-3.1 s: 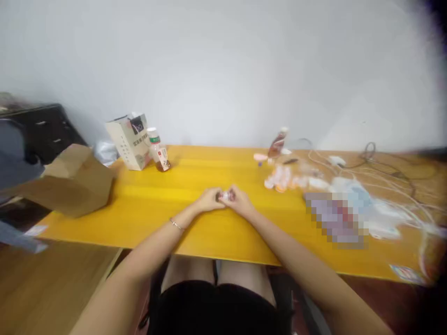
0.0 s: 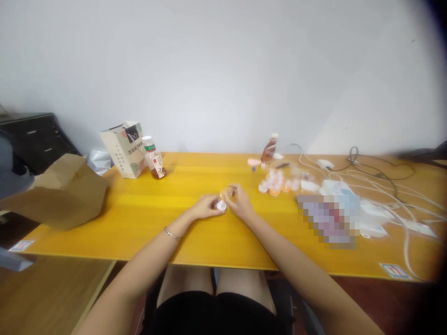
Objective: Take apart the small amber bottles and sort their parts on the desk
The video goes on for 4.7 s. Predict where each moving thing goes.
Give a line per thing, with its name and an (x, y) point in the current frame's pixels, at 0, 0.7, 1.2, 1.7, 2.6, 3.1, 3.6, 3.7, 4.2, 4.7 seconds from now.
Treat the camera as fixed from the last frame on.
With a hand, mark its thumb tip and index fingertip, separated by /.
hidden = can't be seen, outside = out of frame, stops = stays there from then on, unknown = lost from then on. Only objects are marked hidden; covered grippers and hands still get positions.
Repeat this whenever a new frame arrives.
clear amber cap: (223, 195) (234, 176) (235, 176) (233, 173) stops
small white plastic collar: hidden hidden hidden hidden (227, 198) (234, 191) (225, 191) stops
left hand: (225, 212)/(220, 206) (225, 213)/(221, 206) (225, 212)/(220, 206) (224, 212)/(220, 206) (224, 212)/(219, 208) (220, 219)/(222, 211) (221, 194)/(223, 188) (223, 192)/(225, 188) (223, 192)/(222, 190) (225, 197)/(224, 197)
right hand: (225, 195)/(228, 185) (233, 174)/(236, 173) (233, 180)/(235, 179) (227, 184)/(228, 183) (223, 200)/(224, 203) (231, 192)/(231, 190) (224, 192)/(222, 196) (224, 191)/(222, 194) (225, 188)/(224, 191) (226, 193)/(223, 197)

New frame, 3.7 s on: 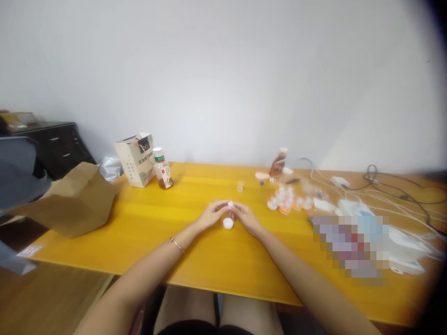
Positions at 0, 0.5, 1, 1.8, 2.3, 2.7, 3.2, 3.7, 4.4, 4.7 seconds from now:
left hand: (229, 207)/(232, 203) (230, 207)/(229, 204) (231, 212)/(230, 212) (231, 210)/(230, 208) (232, 209)/(233, 206) (226, 206)/(229, 203) (228, 207)/(232, 203) (229, 205)/(226, 212) stops

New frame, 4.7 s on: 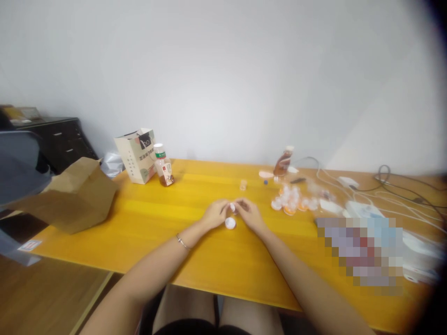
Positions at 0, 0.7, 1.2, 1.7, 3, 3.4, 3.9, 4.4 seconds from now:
round white lid: (230, 222) (230, 222) (230, 222) (230, 222) (230, 222) (229, 222) (231, 218) (235, 193)
small white plastic insert: (233, 206) (241, 202) hidden hidden hidden hidden (255, 210) (255, 210)
left hand: (229, 205)/(231, 212) (229, 204)/(229, 212) (226, 204)/(225, 211) (227, 205)/(226, 212) (228, 205)/(230, 208) (228, 231)/(229, 218) stops
right hand: (234, 203)/(234, 206) (240, 199)/(241, 203) (235, 209)/(235, 210) (238, 203)/(238, 203) (248, 203)/(250, 204) (234, 223)/(235, 216) (233, 222)/(234, 218) (236, 197)/(240, 197)

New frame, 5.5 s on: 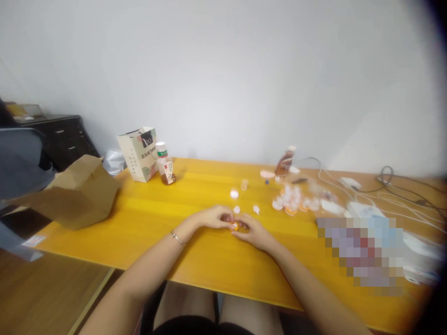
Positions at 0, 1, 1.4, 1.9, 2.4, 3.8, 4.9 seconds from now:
left hand: (235, 229)/(232, 224) (232, 228)/(232, 226) (214, 212)/(216, 213) (228, 218)/(228, 217) (237, 227)/(241, 226) (223, 209)/(220, 211) (234, 223)/(232, 222)

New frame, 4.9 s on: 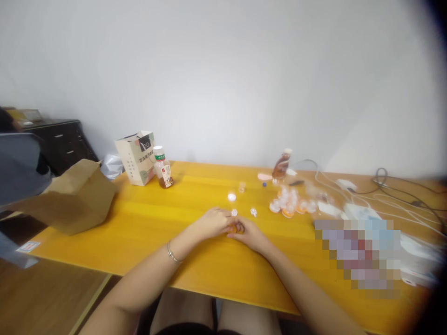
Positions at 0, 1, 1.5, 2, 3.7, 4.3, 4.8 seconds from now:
round orange base: hidden hidden (231, 228) (232, 226) (211, 195) stops
left hand: (231, 226)/(230, 225) (233, 228)/(232, 228) (205, 207)/(203, 210) (210, 210)/(210, 212) (236, 230)/(238, 230) (211, 204)/(214, 204) (201, 197)/(201, 197)

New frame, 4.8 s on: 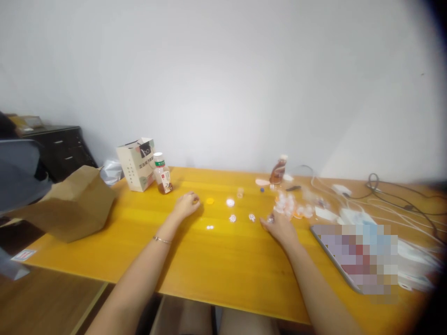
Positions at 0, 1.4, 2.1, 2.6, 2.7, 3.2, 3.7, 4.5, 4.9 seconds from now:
small white-topped bottle body: (270, 220) (235, 245) (232, 241) stops
clear amber cap: hidden (236, 242) (233, 238) (233, 237) (233, 237) (234, 238) (233, 236) (248, 198) (246, 194)
left hand: (200, 202)/(200, 202) (235, 262)/(238, 241) (232, 255)/(239, 235) (231, 253)/(235, 236) (232, 253)/(234, 238) (231, 253)/(233, 238) (230, 252)/(233, 239) (234, 255)/(231, 240) (234, 255)/(230, 240)
right hand: (261, 218)/(269, 220) (232, 252)/(233, 237) (230, 247)/(230, 233) (230, 245)/(229, 232) (231, 245)/(230, 236) (231, 245)/(230, 237) (232, 243)/(230, 235) (250, 198)/(250, 195) (245, 194)/(248, 189)

